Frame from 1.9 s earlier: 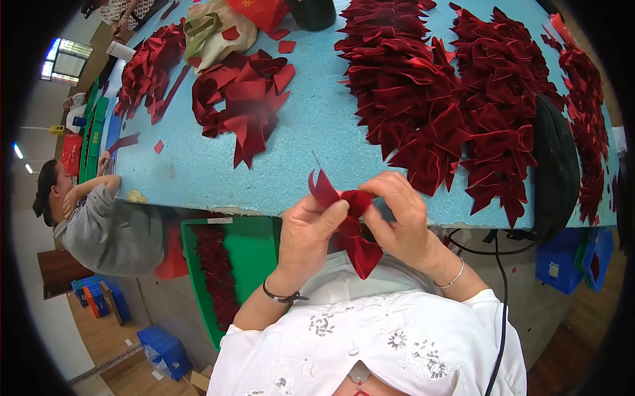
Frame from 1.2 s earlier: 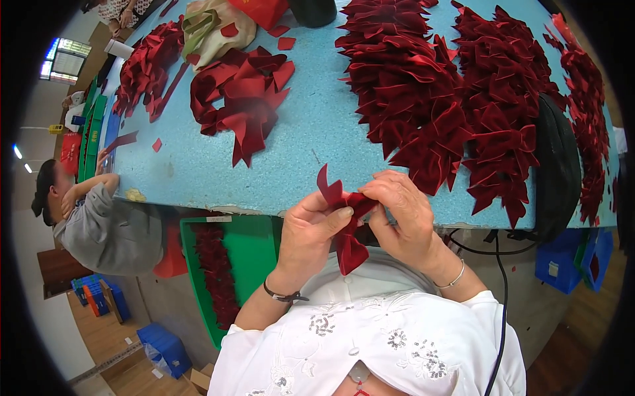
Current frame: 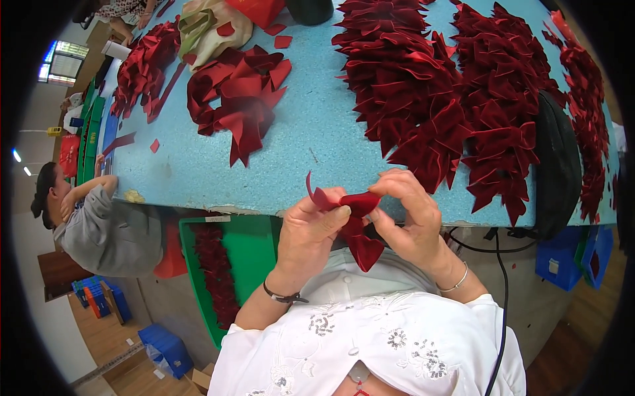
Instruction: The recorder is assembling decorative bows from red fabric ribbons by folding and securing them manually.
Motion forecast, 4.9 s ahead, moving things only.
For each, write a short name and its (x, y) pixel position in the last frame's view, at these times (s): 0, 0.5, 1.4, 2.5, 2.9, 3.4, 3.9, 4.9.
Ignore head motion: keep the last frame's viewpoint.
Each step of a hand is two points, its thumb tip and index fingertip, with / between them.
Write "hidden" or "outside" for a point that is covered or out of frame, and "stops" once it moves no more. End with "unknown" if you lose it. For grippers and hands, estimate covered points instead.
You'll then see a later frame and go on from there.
red velvet ribbon bow: (350, 210) (355, 213) (352, 211) (341, 203) (343, 202) (337, 203) (352, 195) (341, 187)
left hand: (341, 211)/(342, 194) (351, 218)/(352, 197) (354, 218)/(357, 196) (337, 200)/(337, 183) (342, 197)/(345, 181) (338, 191)/(341, 174) (348, 195)/(346, 186) (333, 178)/(327, 159)
right hand: (379, 206)/(378, 190) (364, 208)/(366, 190) (359, 192)/(358, 181) (359, 189)/(350, 177) (355, 185)/(351, 174) (355, 182)/(356, 174) (360, 176)/(363, 173) (380, 202)/(375, 192)

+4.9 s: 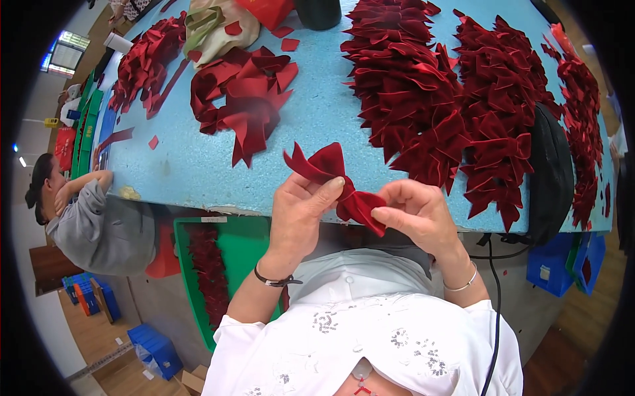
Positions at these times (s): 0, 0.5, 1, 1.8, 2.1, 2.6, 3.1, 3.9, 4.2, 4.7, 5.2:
red velvet ribbon bow: (344, 190) (349, 199) (345, 201) (347, 195) (350, 198) (347, 199) (353, 204) (364, 196) (364, 197) (363, 216) (364, 231)
left hand: (338, 181)/(332, 163) (343, 185)/(345, 174) (334, 192)/(337, 184) (333, 190)/(346, 191) (336, 189)/(351, 191) (333, 186)/(352, 187) (335, 191)/(355, 192) (336, 205)/(350, 201) (313, 203)/(316, 185) (329, 232)/(327, 206) (338, 215)/(346, 206)
right hand: (382, 206)/(377, 197) (385, 198)/(388, 192) (400, 194)/(389, 181) (389, 200)/(392, 168) (378, 205)/(383, 182) (386, 194)/(376, 189) (393, 188)/(394, 176) (399, 179)/(387, 170) (398, 184)/(388, 173) (391, 193)/(382, 187) (390, 193)/(379, 194)

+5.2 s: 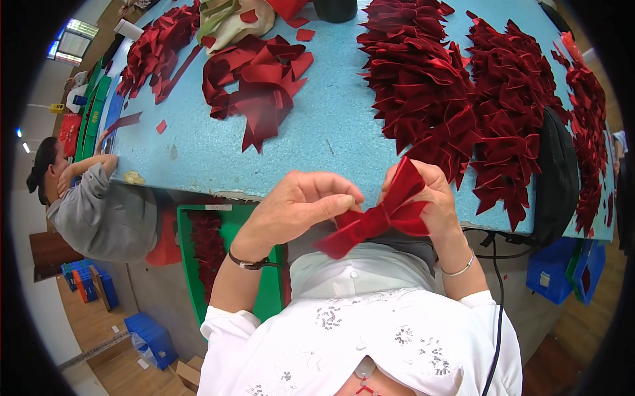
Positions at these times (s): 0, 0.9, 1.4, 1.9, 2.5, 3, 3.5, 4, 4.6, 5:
red velvet ribbon bow: (375, 220) (365, 210) (358, 195) (350, 190) (340, 185) (349, 195) (377, 203) stops
left hand: (350, 202)/(357, 195) (373, 217)/(375, 213) (365, 203)/(366, 193) (356, 187)/(359, 185) (348, 183)/(348, 174) (354, 190)/(359, 185) (360, 201)/(369, 187) (351, 213)/(349, 193) (361, 231)/(363, 211) (356, 234)/(357, 221)
right hand: (402, 184)/(391, 184) (393, 184)/(376, 173) (379, 191)/(375, 187) (385, 175)/(379, 173) (373, 204)/(381, 206) (383, 200)/(390, 199) (389, 183)/(387, 181) (380, 204)/(377, 189) stops

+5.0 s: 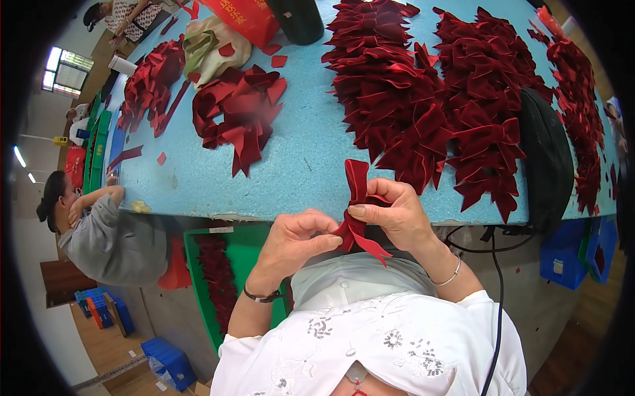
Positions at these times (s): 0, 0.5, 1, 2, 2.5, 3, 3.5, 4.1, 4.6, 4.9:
red velvet ribbon bow: (354, 216) (355, 218) (355, 213) (336, 191) (335, 195) (340, 190) (342, 197) (350, 203) (365, 186) (364, 184)
left hand: (337, 243)/(337, 230) (337, 243)/(340, 233) (345, 211)/(347, 197) (338, 187)/(334, 171) (334, 187)/(331, 173) (335, 213)/(333, 181) (339, 226)/(339, 190) (337, 220)/(338, 188) (338, 222)/(331, 177) (339, 213)/(331, 169)
right hand: (355, 211)/(354, 197) (357, 211)/(355, 199) (350, 217)/(359, 197) (353, 225)/(358, 215) (343, 214)/(348, 208) (354, 200)/(354, 201) (356, 204)/(357, 206) (346, 204)/(348, 195) (368, 174)/(363, 182) (365, 173)/(359, 182)

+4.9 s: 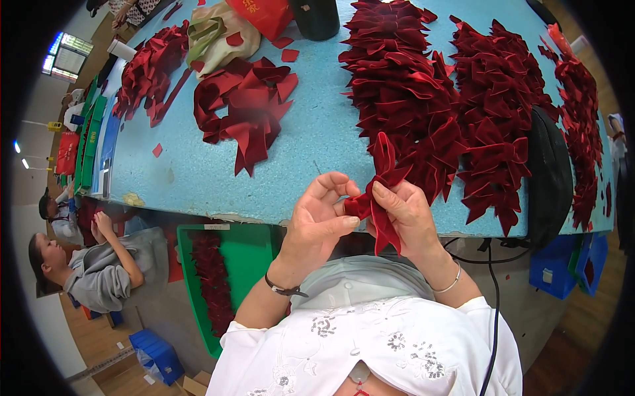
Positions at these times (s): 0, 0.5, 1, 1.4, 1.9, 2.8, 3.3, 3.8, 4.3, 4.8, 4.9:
red velvet ribbon bow: (378, 193) (378, 190) (373, 166) (374, 156) (375, 151) (364, 158) (363, 163) (348, 167) (347, 174) (342, 175) (340, 175)
left hand: (352, 222)/(345, 176) (351, 215)/(351, 175) (342, 171)/(343, 164) (337, 151)/(341, 147) (358, 153)/(361, 149) (334, 148)/(343, 149) (332, 147)/(342, 153) (332, 138)/(333, 143) (323, 147)/(327, 151) (313, 148)/(319, 150) (311, 146)/(317, 148)
right hand: (380, 183)/(372, 190) (379, 183)/(374, 187) (374, 160)/(371, 170) (377, 143)/(369, 154) (382, 144)/(377, 145) (365, 157)/(370, 153) (378, 156)/(385, 149) (365, 168)/(373, 158) (376, 161)/(374, 159) (360, 173)/(359, 169) (360, 173)/(359, 169)

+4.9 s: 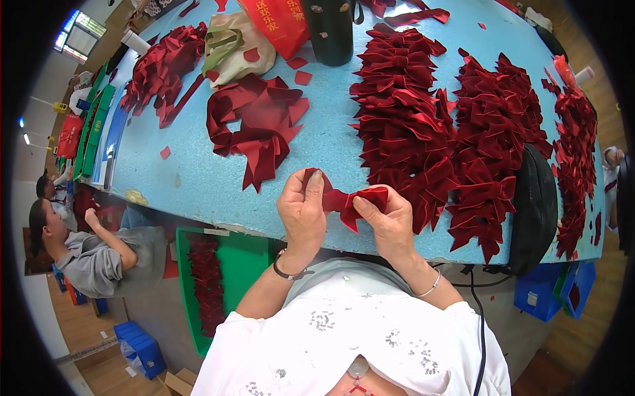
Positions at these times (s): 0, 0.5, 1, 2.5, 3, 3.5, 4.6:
red velvet ribbon bow: (340, 201) (343, 194) (339, 196) (339, 206) (335, 211) (332, 217) (335, 222)
left hand: (316, 173)/(321, 174) (317, 172)/(324, 174) (315, 175)/(321, 178) (336, 182)/(340, 181) (328, 190)/(331, 187) (324, 195)/(328, 191) (324, 200)/(328, 200)
right hand: (357, 201)/(357, 197) (350, 205)/(351, 202) (353, 204)/(351, 205) (357, 200)/(351, 203) (355, 197)/(349, 197) (369, 185)/(358, 186) (346, 204)/(344, 207)

